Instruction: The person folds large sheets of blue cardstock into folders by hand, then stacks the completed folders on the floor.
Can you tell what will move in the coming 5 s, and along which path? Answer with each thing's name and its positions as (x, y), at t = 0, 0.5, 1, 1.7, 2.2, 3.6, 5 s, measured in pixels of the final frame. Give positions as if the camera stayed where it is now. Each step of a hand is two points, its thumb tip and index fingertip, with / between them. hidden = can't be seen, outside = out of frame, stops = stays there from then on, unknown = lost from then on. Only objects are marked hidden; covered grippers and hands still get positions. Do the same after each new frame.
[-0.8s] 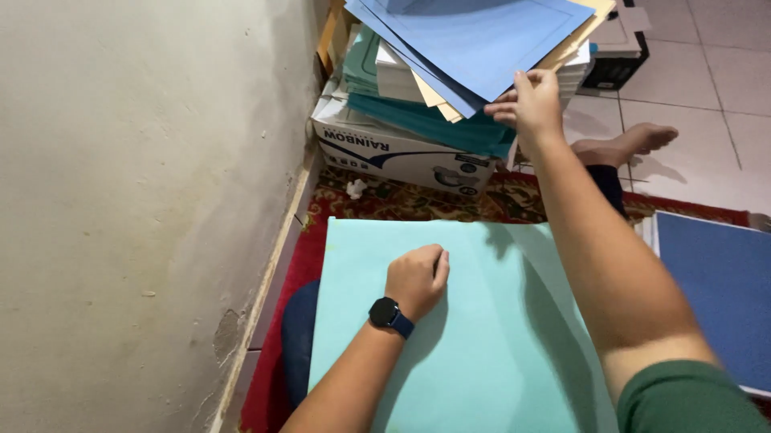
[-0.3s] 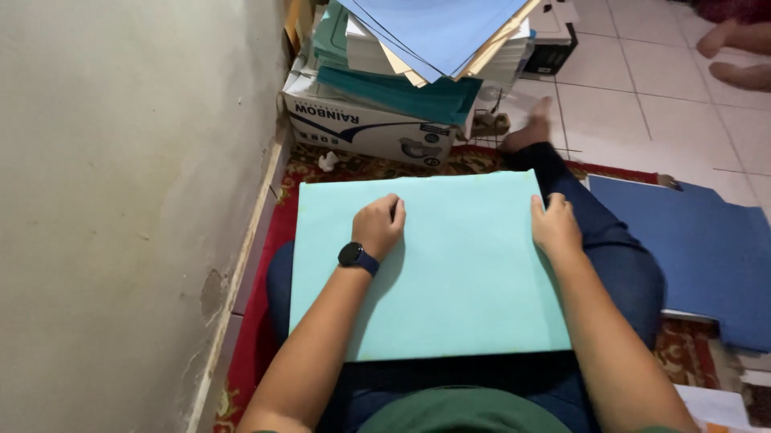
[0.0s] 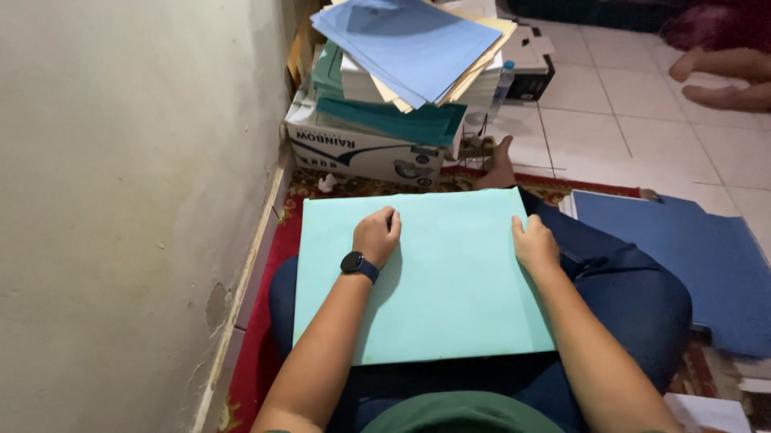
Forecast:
mint green lap board: (419, 277) (425, 288) (421, 297) (424, 297) (427, 294) (420, 293) (434, 276)
left hand: (397, 215)/(393, 228) (400, 231)/(397, 241) (385, 232)/(385, 243) (313, 268)/(300, 269) (318, 264)/(300, 265) (453, 287)/(455, 256) (529, 246)/(530, 249)
right hand: (515, 218)/(528, 227) (518, 229)/(525, 237) (524, 240)/(526, 250) (522, 242)/(514, 245) (527, 247)/(522, 251) (510, 253)/(510, 238) (601, 304)/(606, 281)

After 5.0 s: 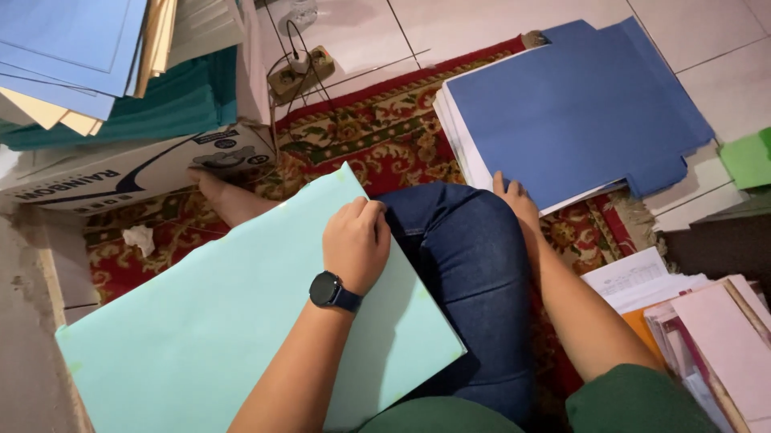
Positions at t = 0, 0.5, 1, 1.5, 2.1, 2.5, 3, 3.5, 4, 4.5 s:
dark blue cardstock sheet: (572, 114) (572, 114) (569, 116) (571, 114) (572, 108) (572, 108) (571, 108) (572, 109) (572, 111) (591, 94)
right hand: (500, 199)/(500, 170) (508, 203)/(503, 181) (547, 200)/(551, 203) (543, 203)/(541, 208) (547, 195)/(562, 184) (537, 181)/(561, 182) (537, 185)/(565, 178) (534, 184)/(562, 178) (546, 181)/(574, 159) (656, 124)/(648, 157)

